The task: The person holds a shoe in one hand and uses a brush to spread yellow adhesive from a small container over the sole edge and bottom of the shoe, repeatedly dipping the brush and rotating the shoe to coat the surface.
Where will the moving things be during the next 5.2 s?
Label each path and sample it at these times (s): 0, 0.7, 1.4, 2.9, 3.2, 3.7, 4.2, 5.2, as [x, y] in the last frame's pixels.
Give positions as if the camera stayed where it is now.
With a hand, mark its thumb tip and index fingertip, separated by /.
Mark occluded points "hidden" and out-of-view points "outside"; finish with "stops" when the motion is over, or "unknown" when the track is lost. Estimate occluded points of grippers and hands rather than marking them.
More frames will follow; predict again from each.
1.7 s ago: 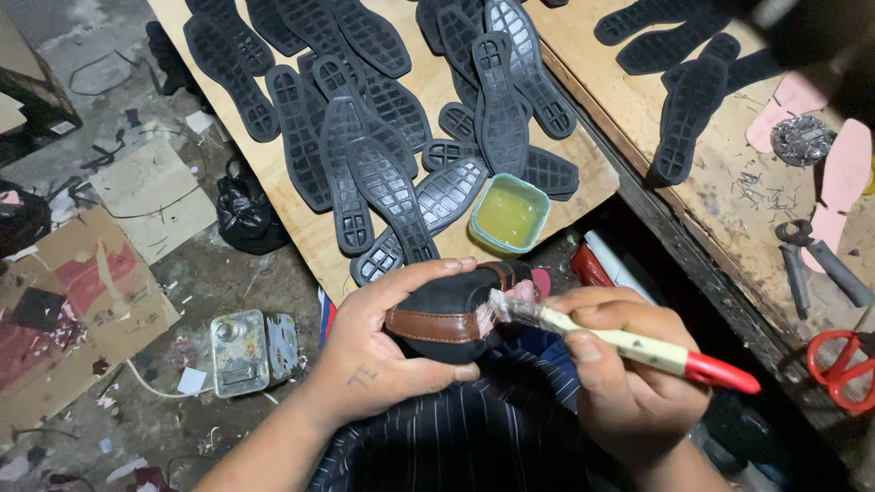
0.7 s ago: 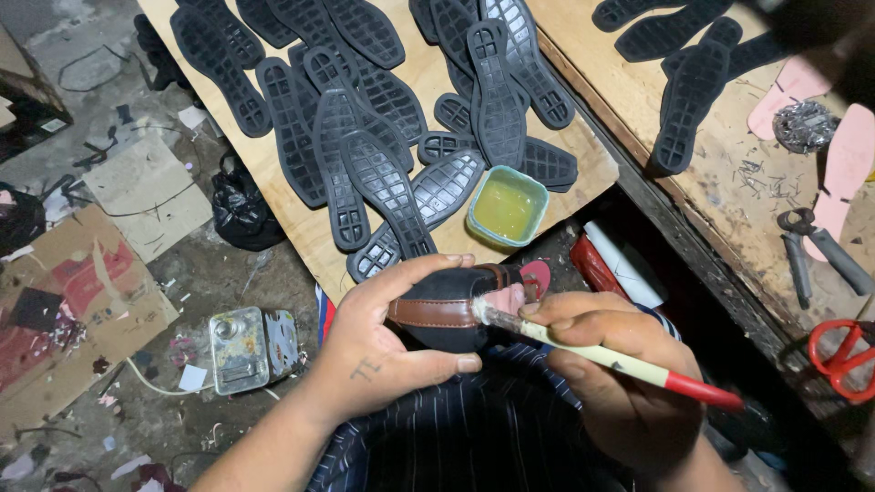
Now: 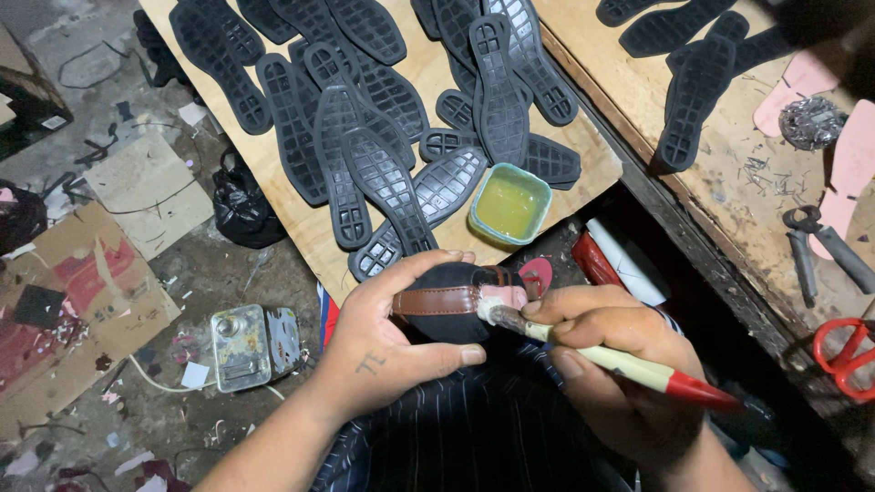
brush with cream and red handle: [610, 359] [598, 337] [591, 337] [579, 333] [573, 325] [571, 328] [583, 325] [564, 321]
left hand: [475, 361]/[465, 263] [478, 356]/[468, 263] [478, 348]/[475, 270] [469, 335]/[475, 278] [471, 334]/[477, 269] [468, 333]/[478, 276] [463, 329]/[473, 281] [463, 330]/[474, 269]
right hand: [561, 352]/[573, 328] [552, 339]/[560, 311] [547, 335]/[555, 310] [538, 333]/[547, 316] [537, 322]/[547, 305] [533, 325]/[543, 305] [541, 328]/[550, 310] [527, 321]/[533, 305]

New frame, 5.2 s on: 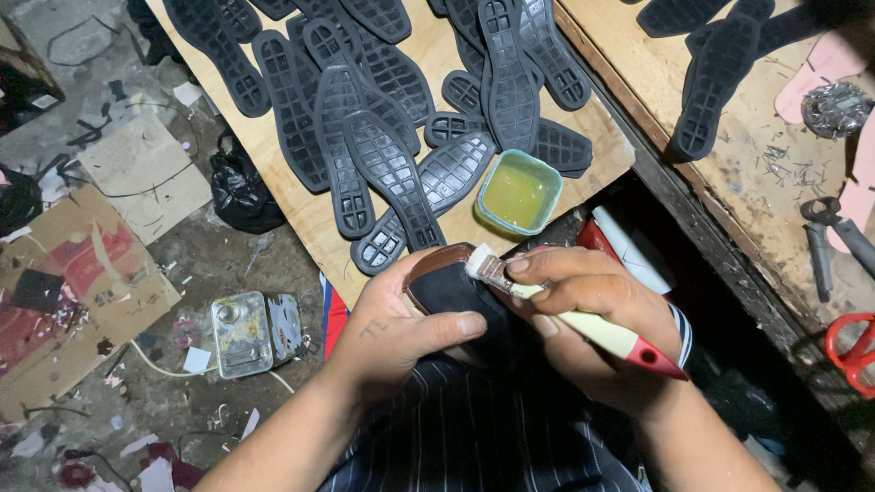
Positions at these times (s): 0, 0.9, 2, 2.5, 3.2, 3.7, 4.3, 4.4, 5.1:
black shoe with brown straps and pink underside: [462, 301] [461, 301] [460, 301] [464, 302] [421, 285] [392, 274] [423, 289] stops
brush with cream and red handle: [577, 318] [579, 316] [582, 306] [585, 309] [655, 226] [608, 251] [585, 284] [582, 285] [556, 300]
left hand: [471, 326]/[482, 261] [469, 323]/[481, 263] [464, 314]/[476, 257] [468, 313]/[481, 264] [363, 224]/[422, 224] [343, 229]/[421, 229] [410, 291]/[409, 210] stops
right hand: [538, 317]/[545, 302] [541, 316]/[547, 301] [549, 313]/[549, 293] [548, 313]/[553, 302] [625, 226]/[625, 212] [570, 254]/[576, 232] [544, 266]/[558, 246] [542, 267]/[557, 247] [517, 287]/[529, 267]

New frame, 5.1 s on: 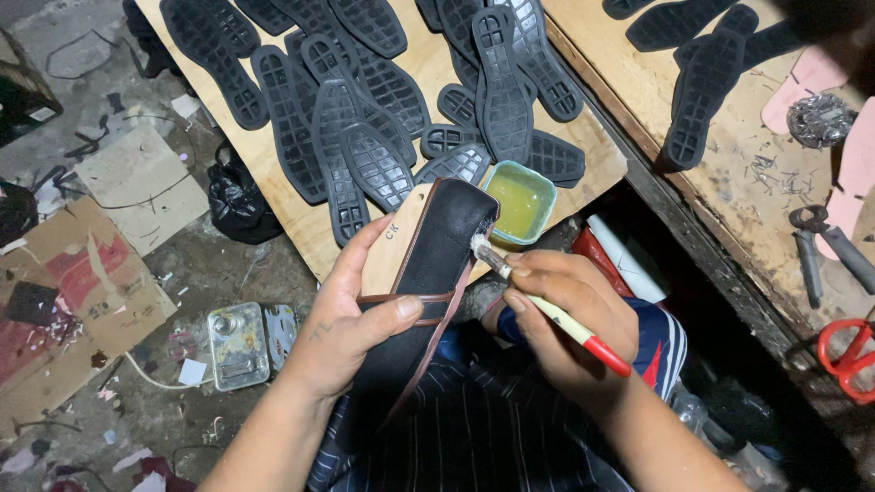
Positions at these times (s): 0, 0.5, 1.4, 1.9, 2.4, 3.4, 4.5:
black shoe with brown straps and pink underside: [417, 298] [414, 296] [415, 297] [419, 292] [425, 248] [378, 290] [368, 313]
brush with cream and red handle: [551, 309] [538, 321] [548, 300] [531, 292] [496, 369] [700, 286] [689, 285]
left hand: [411, 302]/[402, 219] [406, 294]/[394, 217] [407, 294]/[402, 220] [406, 249]/[435, 211] [405, 198]/[449, 206] [339, 240]/[431, 240] [316, 278]/[400, 253]
right hand: [513, 296]/[524, 276] [499, 314]/[506, 296] [515, 312]/[513, 293] [496, 300]/[491, 280] [461, 366]/[462, 343] [705, 296]/[680, 280] [699, 292]/[669, 288]

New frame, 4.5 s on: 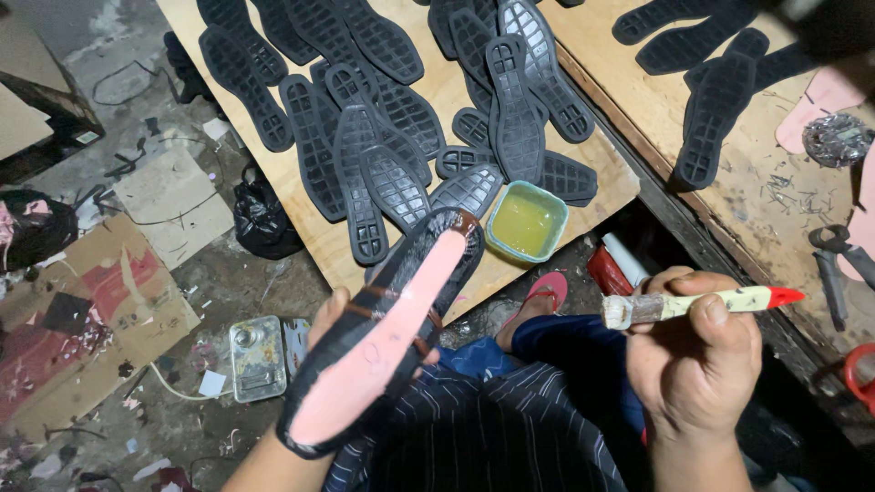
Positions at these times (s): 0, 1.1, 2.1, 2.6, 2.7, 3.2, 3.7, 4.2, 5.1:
black shoe with brown straps and pink underside: [383, 328] [369, 309] [401, 252] [440, 250] [443, 252] [463, 269] [401, 305] [382, 343] [415, 336]
brush with cream and red handle: [703, 305] [665, 297] [648, 301] [648, 323] [647, 331] [655, 350] [644, 263] [581, 209] [579, 214]
left hand: [334, 293]/[415, 270] [325, 263]/[412, 267] [437, 241]/[428, 197] [400, 211]/[446, 207] [403, 216]/[452, 209] [409, 234]/[458, 235] [361, 260]/[435, 266] [345, 297]/[422, 318] [383, 277]/[460, 304]
right hand: [713, 312]/[682, 307] [678, 296]/[648, 292] [656, 296]/[632, 294] [654, 315]/[632, 305] [654, 322]/[632, 310] [658, 339]/[636, 327] [644, 253]/[642, 245] [585, 185]/[574, 198] [532, 351]/[510, 258]

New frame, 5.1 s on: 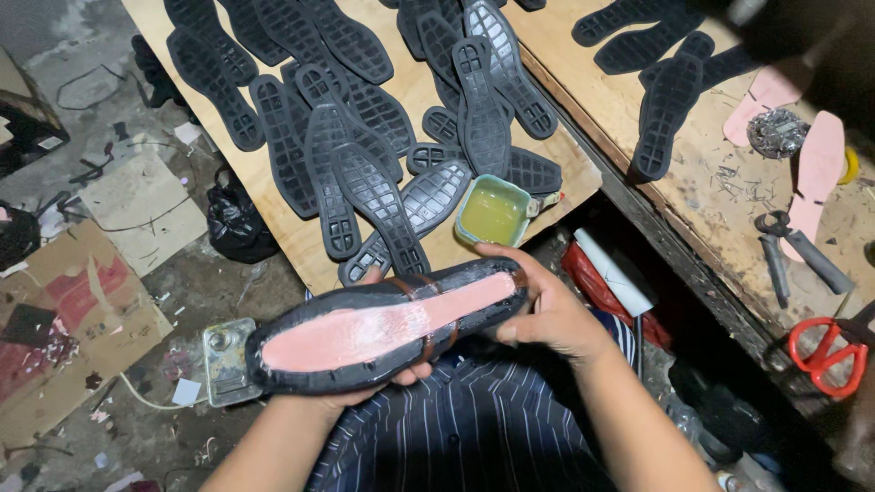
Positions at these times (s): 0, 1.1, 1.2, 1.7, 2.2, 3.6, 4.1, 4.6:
black shoe with brown straps and pink underside: [388, 328] [417, 171] [415, 172] [422, 184] [430, 204] [416, 245] [410, 236] [393, 238]
brush with cream and red handle: [544, 204] [544, 204] [544, 204] [544, 204] [544, 204] [551, 200] [517, 207] [528, 231]
left hand: [356, 270]/[432, 295] [368, 206]/[433, 181] [366, 208]/[431, 181] [356, 208]/[439, 195] [392, 210]/[415, 178] [390, 276]/[402, 223] [366, 271]/[401, 228] [359, 260]/[386, 228]
right hand: [501, 338]/[480, 250] [446, 339]/[462, 269] [448, 342]/[459, 271] [458, 340]/[449, 299] [473, 325]/[465, 318] [558, 176]/[550, 190] [514, 217]/[527, 209] [533, 234]/[536, 226]

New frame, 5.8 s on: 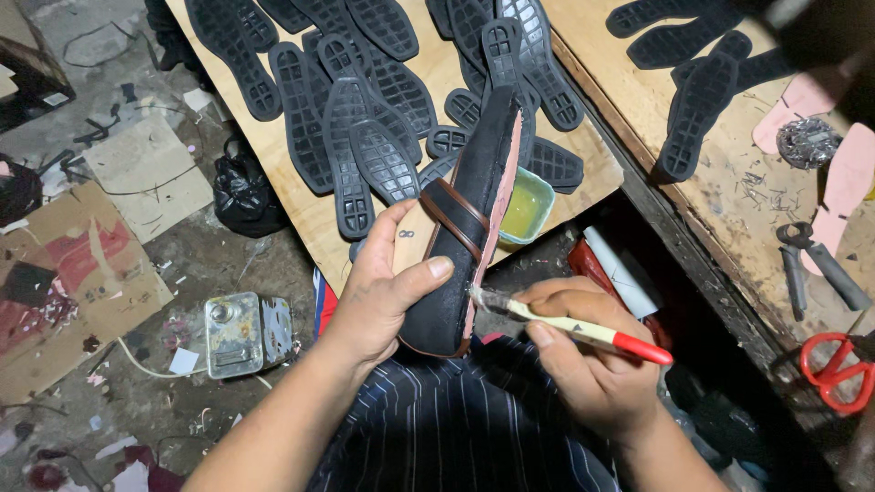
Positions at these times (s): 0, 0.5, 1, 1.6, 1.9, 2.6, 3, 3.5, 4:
brush with cream and red handle: [570, 325] [569, 321] [575, 338] [541, 329] [546, 326] [554, 353] [581, 355] [581, 338] [571, 357]
left hand: [444, 265]/[430, 202] [445, 266]/[429, 202] [443, 264]/[431, 206] [449, 266]/[428, 203] [449, 266]/[421, 199] [442, 255]/[423, 201] [453, 262]/[440, 205] [454, 252]/[435, 198] [446, 245]/[430, 201]
right hand: [540, 324]/[545, 304] [537, 324]/[541, 299] [541, 332]/[553, 311] [516, 322]/[529, 305] [518, 319]/[533, 300] [520, 357]/[530, 333] [529, 341]/[539, 320] [529, 330]/[538, 308] [515, 351]/[525, 328]

